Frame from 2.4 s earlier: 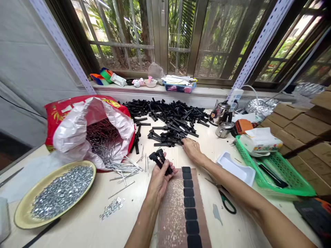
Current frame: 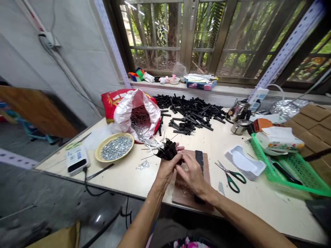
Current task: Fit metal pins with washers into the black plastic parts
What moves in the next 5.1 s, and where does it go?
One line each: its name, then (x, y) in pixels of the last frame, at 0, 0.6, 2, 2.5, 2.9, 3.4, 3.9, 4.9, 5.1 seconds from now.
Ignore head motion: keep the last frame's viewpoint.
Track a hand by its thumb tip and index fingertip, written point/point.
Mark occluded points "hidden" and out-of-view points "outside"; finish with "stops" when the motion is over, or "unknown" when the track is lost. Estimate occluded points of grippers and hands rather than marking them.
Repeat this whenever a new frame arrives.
bunch of black plastic parts: (168, 151) (131, 174) (150, 170) (150, 166) (155, 164) (153, 164) (147, 162) (144, 161) (148, 162)
thin metal pin: hidden hidden (171, 137) (171, 137) (161, 150) hidden hidden hidden hidden
thin metal pin: hidden hidden hidden hidden hidden hidden (167, 140) (162, 142) (159, 147)
left hand: (182, 154)/(178, 145) (147, 172)/(145, 169) (161, 171)/(160, 167) (159, 167)/(159, 164) (161, 168)/(158, 169) (160, 166)/(158, 164) (157, 166)/(155, 161) (153, 166)/(152, 165) (156, 166)/(154, 163)
right hand: (179, 164)/(175, 156) (168, 149)/(171, 149) (168, 146)/(163, 143) (176, 138)/(176, 139) (165, 145)/(166, 145) (159, 145)/(158, 142) (170, 142)/(171, 142) (165, 140)/(166, 144) (162, 144)/(163, 146)

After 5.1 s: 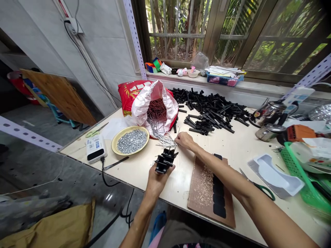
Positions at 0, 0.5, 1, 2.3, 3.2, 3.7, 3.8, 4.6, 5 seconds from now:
bunch of black plastic parts: (165, 161) (173, 159) (173, 161) (148, 153) (165, 151) (175, 148) (176, 148) (183, 145) (182, 146)
left hand: (174, 166)/(171, 162) (179, 167)/(177, 166) (176, 168)/(174, 164) (158, 161)/(154, 155) (176, 158)/(171, 153) (187, 160)/(180, 148) (184, 153)/(181, 147) (181, 147)/(180, 141) (183, 151)/(182, 147)
right hand: (178, 141)/(178, 143) (181, 138)/(182, 120) (170, 154)/(171, 145) (180, 153)/(177, 154) (176, 158)/(167, 154) (176, 154)/(172, 148) (179, 148)/(176, 145) (181, 148)/(183, 141) (181, 153)/(185, 145)

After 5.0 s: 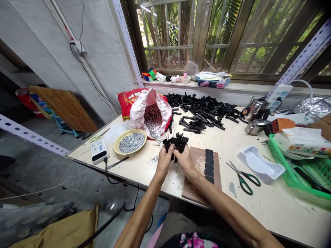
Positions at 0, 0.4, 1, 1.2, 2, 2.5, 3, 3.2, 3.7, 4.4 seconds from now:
black plastic part with metal pin: hidden (167, 148) (156, 152) (158, 151) (196, 167) (189, 163) (194, 163) (210, 167) (215, 168) (210, 168)
small silver washer: hidden hidden hidden hidden hidden (169, 156) (180, 159) (183, 161) (188, 161) (189, 162)
left hand: (174, 146)/(175, 144) (174, 148)/(173, 148) (163, 144)/(164, 156) (166, 144)/(167, 152) (161, 159)/(163, 158) (169, 155)/(170, 155) (180, 157)/(180, 158) (183, 159)/(182, 159) (187, 160)/(187, 160) (190, 160)/(189, 165)

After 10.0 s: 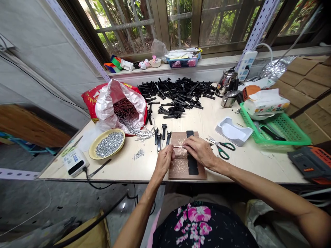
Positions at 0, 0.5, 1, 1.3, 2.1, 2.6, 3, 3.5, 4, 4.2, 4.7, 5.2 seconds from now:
black plastic part with metal pin: (190, 146) (206, 136) (207, 139) (204, 148) (281, 182) hidden hidden hidden hidden hidden hidden hidden
black plastic part with metal pin: (168, 139) (168, 139) (168, 139) (168, 139) (168, 139) (168, 139) (168, 139) (165, 144) (168, 153) (170, 152) (179, 151) (183, 153)
small silver washer: hidden hidden hidden hidden hidden hidden hidden (140, 153) (144, 153) (146, 152) (153, 152) (157, 151)
left hand: (171, 145)/(177, 150) (182, 154)/(178, 143) (181, 153)/(176, 142) (179, 152)/(177, 144) (181, 151)/(177, 147) (158, 155)/(157, 151) (130, 166)/(132, 163) (142, 157)/(144, 157) (141, 151)/(143, 152) (145, 151)/(146, 149) (153, 151)/(153, 150) (157, 151)/(157, 150)
right hand: (185, 147)/(184, 147) (196, 141)/(197, 144) (197, 143)/(197, 147) (197, 149)/(198, 152) (265, 176)/(262, 179) (296, 219)/(292, 207) (168, 152)/(165, 156) (157, 147)/(152, 150) (154, 153)/(148, 151) (157, 152)/(153, 151) (161, 152)/(162, 152) (163, 152)/(166, 154)

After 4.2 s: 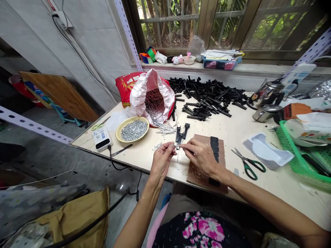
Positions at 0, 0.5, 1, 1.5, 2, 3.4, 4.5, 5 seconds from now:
black plastic part with metal pin: (193, 153) (203, 154) (207, 157) (206, 157) (206, 156) (231, 151) hidden hidden
small silver washer: (174, 146) (182, 148) (185, 148) (186, 148) (185, 149) hidden hidden hidden
left hand: (175, 146)/(173, 144) (183, 148)/(180, 146) (187, 149)/(185, 147) (186, 148)/(185, 148) (185, 149)/(184, 149) (201, 155)/(200, 147) (201, 158)/(202, 150) (161, 148)/(162, 145)
right hand: (186, 150)/(180, 147) (190, 150)/(189, 151) (192, 151)/(192, 153) (193, 151)/(192, 153) (191, 154)/(190, 151) (225, 150)/(221, 154) (317, 232)/(297, 220) (182, 149)/(182, 154)

